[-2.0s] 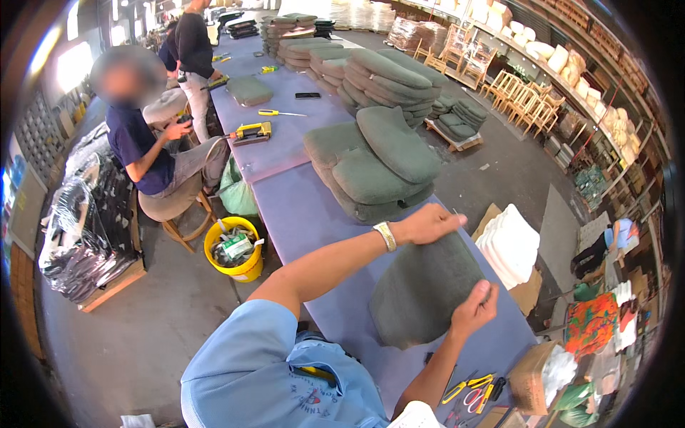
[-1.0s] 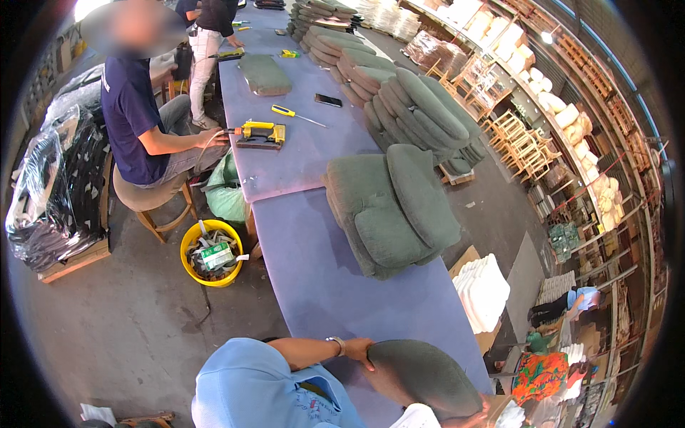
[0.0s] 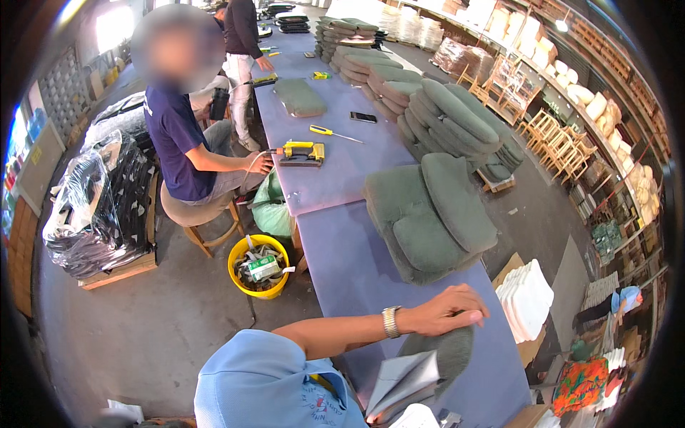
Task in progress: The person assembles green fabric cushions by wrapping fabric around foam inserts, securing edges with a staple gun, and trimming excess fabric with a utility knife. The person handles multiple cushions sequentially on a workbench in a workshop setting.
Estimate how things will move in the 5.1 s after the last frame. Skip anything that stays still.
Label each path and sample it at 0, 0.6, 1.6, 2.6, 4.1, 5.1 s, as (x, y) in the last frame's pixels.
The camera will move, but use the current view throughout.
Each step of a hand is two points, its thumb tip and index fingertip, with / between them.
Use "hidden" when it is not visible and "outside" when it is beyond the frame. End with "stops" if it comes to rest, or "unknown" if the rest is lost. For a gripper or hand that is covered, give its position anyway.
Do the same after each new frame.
green fabric cushion with open edge: (428, 364) (426, 373) (428, 370) (442, 357) (442, 365) (415, 381)
left hand: (477, 320)/(479, 324) (495, 337)/(482, 347) (499, 327)/(492, 339) (467, 310)/(479, 310) (472, 353)/(472, 349) (512, 360)/(482, 373)
right hand: (420, 386)/(432, 376) (432, 389)/(464, 375) (472, 380)/(475, 380) (476, 354)/(468, 367) (479, 363)/(465, 376) (479, 382)/(469, 395)

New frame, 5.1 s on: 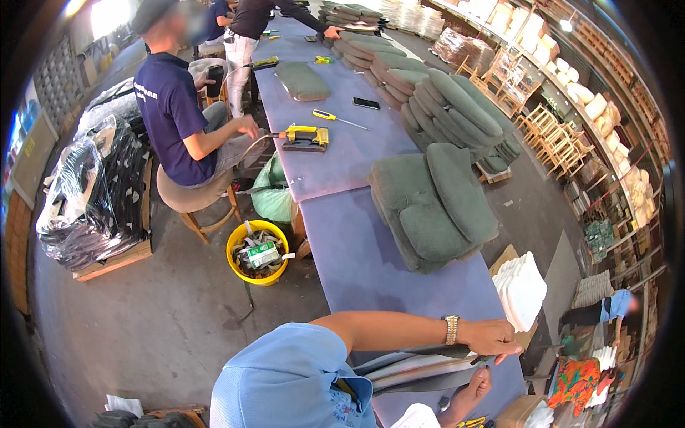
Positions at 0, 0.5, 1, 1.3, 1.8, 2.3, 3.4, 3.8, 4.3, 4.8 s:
green fabric cushion with open edge: (423, 369) (445, 362) (446, 357) (450, 354) (467, 350) (469, 338) (473, 337) (472, 337) (473, 339) (474, 342)
left hand: (517, 349)/(488, 362) (535, 333)/(509, 350) (509, 320)/(493, 332) (498, 322)/(482, 331) (497, 327)/(484, 340) (487, 329)/(494, 325) (488, 323)/(494, 318) (492, 320)/(495, 318) (490, 323)/(495, 321) (492, 325)/(489, 328)
right hand: (484, 370)/(474, 383) (503, 359)/(492, 367) (496, 338)/(488, 332) (492, 333)/(481, 337) (485, 337)/(481, 345) (489, 332)/(478, 335) (494, 329)/(482, 336) (493, 329)/(483, 337) (494, 330)/(483, 338) (486, 331)/(482, 338)

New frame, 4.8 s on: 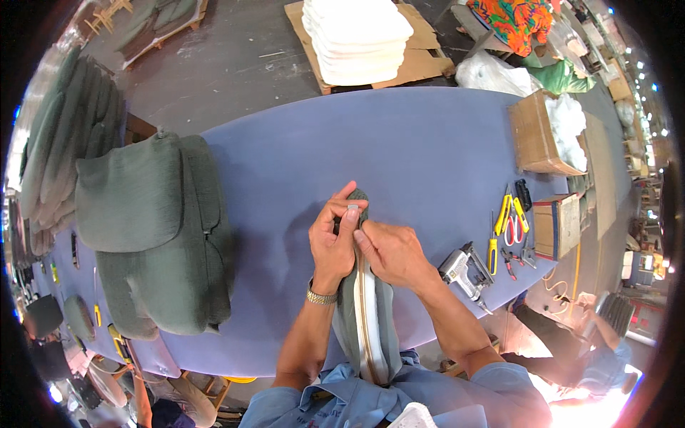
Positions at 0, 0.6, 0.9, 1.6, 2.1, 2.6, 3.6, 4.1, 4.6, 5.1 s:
green fabric cushion with open edge: (363, 287) (332, 285) (314, 290) (310, 296) (323, 303) (326, 297) (319, 292) (314, 280) (338, 283) (344, 290)
silver pneumatic staple gun: (463, 272) (463, 272) (463, 272) (463, 272) (463, 272) (463, 272) (358, 242) (353, 227) (353, 226) (347, 217)
left hand: (353, 207)/(357, 218) (314, 233)/(315, 242) (293, 236)/(297, 244) (282, 244)/(287, 252) (310, 214)/(322, 198) (322, 223)/(313, 185) (325, 237)/(312, 190) (325, 236)/(312, 185) (316, 164)/(344, 181) (324, 175)/(340, 191)
right hand: (357, 235)/(369, 240) (337, 267)/(351, 271) (310, 185)/(293, 203) (292, 221)/(290, 209) (299, 232)/(308, 197) (470, 286)/(482, 258) (366, 264)/(342, 213) (353, 252)/(335, 202) (354, 251)/(329, 201) (343, 242)/(325, 196)

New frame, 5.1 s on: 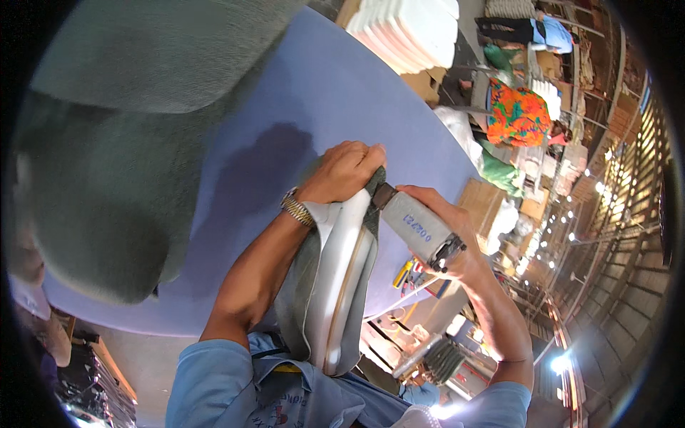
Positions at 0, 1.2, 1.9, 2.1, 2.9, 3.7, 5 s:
green fabric cushion with open edge: (332, 273) outside (300, 415) (268, 390) (274, 386) (332, 413) (348, 408)
silver pneumatic staple gun: (420, 227) (354, 285) stops
left hand: (383, 155)/(369, 172) (392, 425)/outside outside outside (185, 367)/(173, 332) outside/(330, 418) (349, 426)/(350, 427)
right hand: (404, 247)/(403, 191) (438, 333)/(450, 317) (373, 363)/(334, 348) (349, 314)/(318, 300) (388, 424)/(389, 385) (398, 426)/(376, 419) (376, 413)/outside

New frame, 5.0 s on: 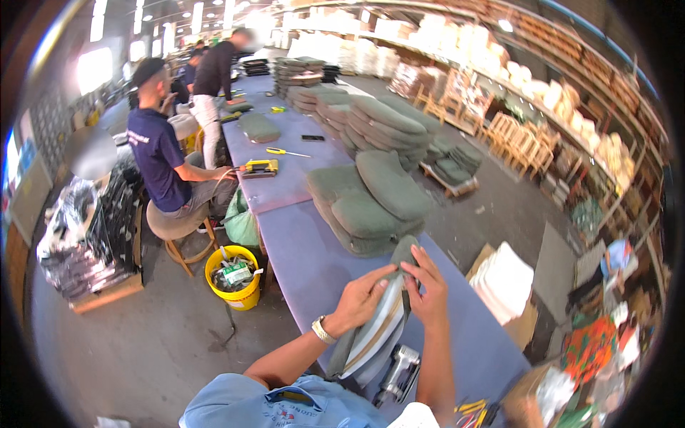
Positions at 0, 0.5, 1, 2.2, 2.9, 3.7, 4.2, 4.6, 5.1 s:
green fabric cushion with open edge: (380, 312) (366, 318) (383, 306) (401, 311) (393, 287) (410, 294) (399, 290) (387, 302) (376, 346)
left hand: (386, 282)/(392, 266) (389, 292)/(400, 260) (360, 283)/(367, 265) (375, 292)/(372, 285) (388, 288)/(381, 259) (405, 253)/(390, 265) (401, 266)/(398, 237) (374, 313)/(377, 296) (385, 312)/(369, 316)
right hand: (407, 276)/(404, 263) (408, 286)/(401, 282) (404, 299)/(404, 289) (386, 276)/(387, 292) (404, 265)/(392, 280) (437, 284)/(429, 304) (413, 268)/(403, 287) (423, 266)/(416, 287) (443, 321)/(429, 331)

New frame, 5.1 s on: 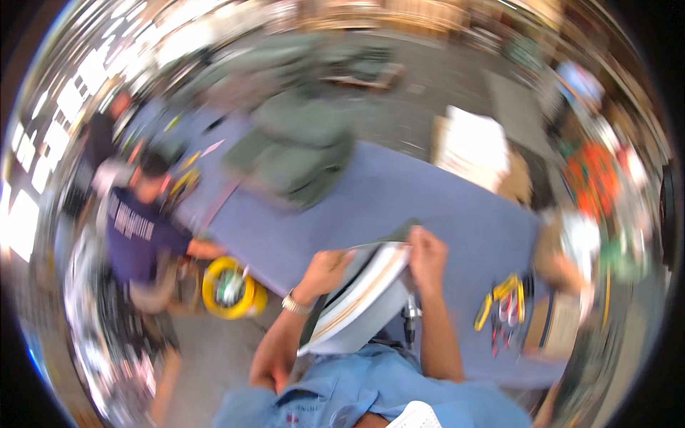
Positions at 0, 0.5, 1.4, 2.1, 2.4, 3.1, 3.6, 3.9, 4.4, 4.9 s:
green fabric cushion with open edge: (361, 294) (351, 275) (327, 270) (336, 277) (339, 280) (365, 292) (399, 289) (352, 257) stops
small cardboard box with flap lid: (550, 326) (550, 326) (555, 316) (545, 322) (546, 315) (550, 308) hidden hidden hidden hidden
black smartphone: hidden hidden hidden hidden hidden hidden (434, 272) (279, 263) (215, 238) (206, 214)
left hand: (351, 254)/(341, 265) (358, 302)/(354, 257) (356, 302)/(341, 270) (397, 294)/(393, 260) (369, 308)/(363, 274) (390, 305)/(384, 272) (366, 262)/(373, 250) (254, 265)/(274, 262) (197, 245)/(209, 246) (190, 214)/(194, 226)
right hand: (413, 230)/(407, 246) (471, 307)/(475, 302) (571, 331)/(572, 326) (535, 330)/(539, 326) (541, 325)/(546, 318) (575, 321)/(577, 310) (455, 296)/(444, 265) (296, 264)/(287, 254) (288, 236)/(293, 224) (355, 268)/(364, 258)

